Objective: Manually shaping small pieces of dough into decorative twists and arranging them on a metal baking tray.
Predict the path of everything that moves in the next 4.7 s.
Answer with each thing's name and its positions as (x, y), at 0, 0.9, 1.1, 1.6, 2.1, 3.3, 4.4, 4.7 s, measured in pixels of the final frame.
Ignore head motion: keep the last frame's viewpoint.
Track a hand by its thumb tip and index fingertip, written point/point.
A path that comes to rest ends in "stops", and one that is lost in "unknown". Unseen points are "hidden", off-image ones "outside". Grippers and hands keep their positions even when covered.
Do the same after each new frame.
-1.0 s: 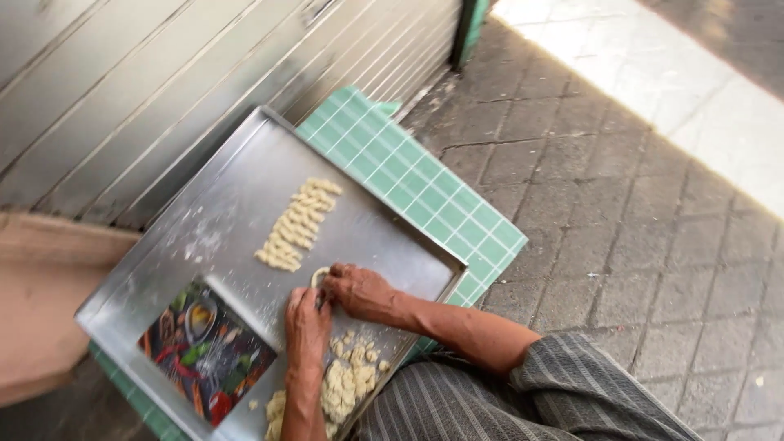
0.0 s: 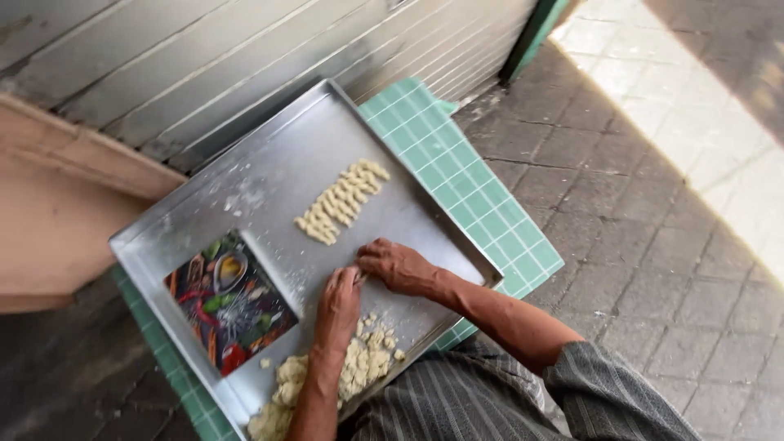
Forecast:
small pale dough twist: (359, 274) (365, 265) (369, 261) (364, 265) (363, 264) (365, 272) (356, 269) (357, 270)
left hand: (358, 286)/(358, 282) (354, 274)/(355, 268) (376, 286)/(366, 268) (353, 272)/(358, 268) (360, 270)/(363, 265) (355, 274)/(361, 277) (350, 282)/(347, 272) (342, 283)/(343, 275)
right hand: (366, 263)/(362, 267) (363, 267)/(362, 261) (368, 260)/(365, 256) (368, 247)/(362, 249) (361, 265)/(354, 262) (368, 274)/(364, 264) (358, 256)/(357, 252) (367, 274)/(359, 264)

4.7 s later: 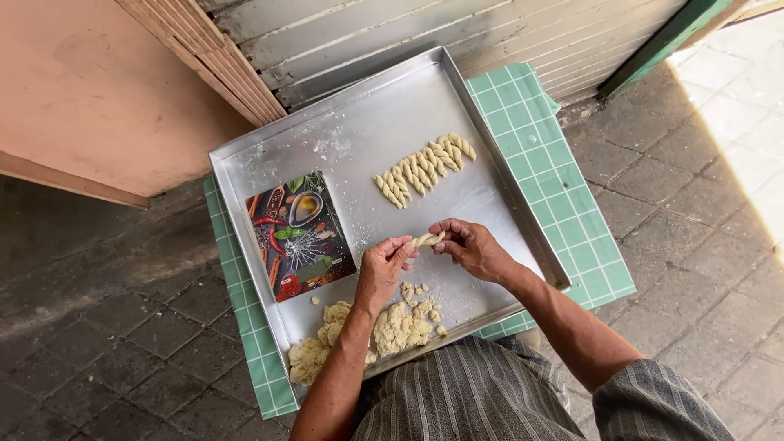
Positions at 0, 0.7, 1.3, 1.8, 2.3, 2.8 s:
left hand: (410, 247)/(410, 241) (405, 256)/(404, 250) (405, 258)/(403, 254) (419, 263)/(415, 267) (411, 230)/(409, 227) (396, 230)/(400, 216)
right hand: (435, 247)/(430, 235) (424, 234)/(424, 233) (415, 228)/(416, 235) (416, 224)/(416, 222) (418, 235)/(420, 225) (424, 243)/(415, 238)

